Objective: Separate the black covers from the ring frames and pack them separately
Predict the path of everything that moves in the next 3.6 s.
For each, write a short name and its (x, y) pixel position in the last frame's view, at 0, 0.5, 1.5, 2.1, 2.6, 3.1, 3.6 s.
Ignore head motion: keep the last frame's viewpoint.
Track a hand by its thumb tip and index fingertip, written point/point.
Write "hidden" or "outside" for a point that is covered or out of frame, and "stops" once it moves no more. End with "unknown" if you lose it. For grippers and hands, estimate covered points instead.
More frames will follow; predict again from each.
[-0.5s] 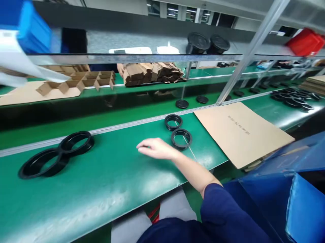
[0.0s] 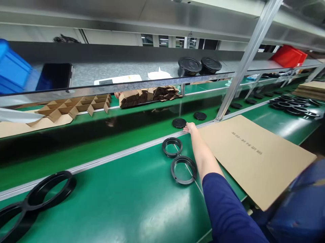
black round vent cover: (179, 123) (145, 127) outside outside (104, 237) (193, 162) (130, 213)
black ring frame: (183, 169) (183, 169) (183, 169) (183, 169) (183, 169) (183, 171) (122, 223)
right hand: (183, 116)/(183, 117) (152, 134)/(160, 134) outside (140, 203)/(121, 207) (121, 242)/(114, 217) (183, 177)/(193, 149) outside/(130, 190)

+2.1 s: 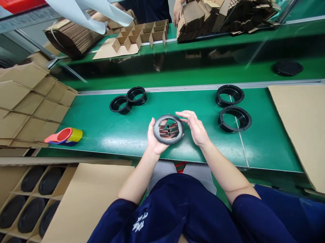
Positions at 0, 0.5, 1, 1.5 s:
black round vent cover: (169, 129) (167, 120) (254, 109) (180, 120)
black ring frame: (235, 119) (235, 119) (229, 117) (171, 126)
left hand: (154, 118)/(169, 117) (155, 111)/(168, 110) (226, 111)/(221, 107) (167, 124)/(167, 120)
right hand: (191, 116)/(175, 114) (176, 129)/(170, 118) (231, 119)/(263, 96) (176, 137)/(180, 110)

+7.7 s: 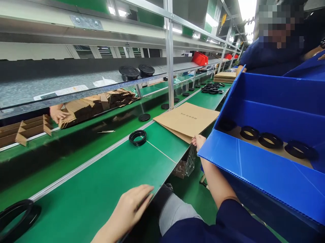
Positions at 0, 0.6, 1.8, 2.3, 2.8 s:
white utility knife: (106, 132) (106, 132) (152, 136) (158, 138) hidden
left hand: (151, 194)/(158, 190) (110, 168)/(111, 166) (109, 167)/(110, 167) unknown
right hand: (195, 133)/(193, 138) (114, 138)/(113, 141) (154, 139)/(153, 137) (174, 144)/(180, 135) (180, 154)/(179, 147)

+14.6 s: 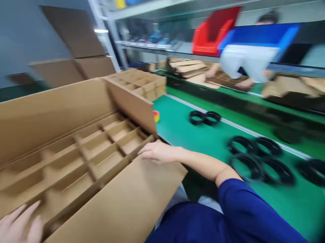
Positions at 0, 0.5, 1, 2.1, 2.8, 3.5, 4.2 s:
black round vent cover: hidden (314, 132) (298, 129) (281, 159) (284, 163) (268, 163) (237, 146)
black ring frame: (246, 167) (246, 167) (246, 167) (246, 167) (239, 164) (231, 160) hidden
right hand: (150, 158)/(146, 161) (238, 149)/(233, 148) (298, 123)/(297, 125) (269, 156)/(253, 147) (272, 170)/(255, 151) (237, 174)/(247, 150) (215, 151)/(218, 134)

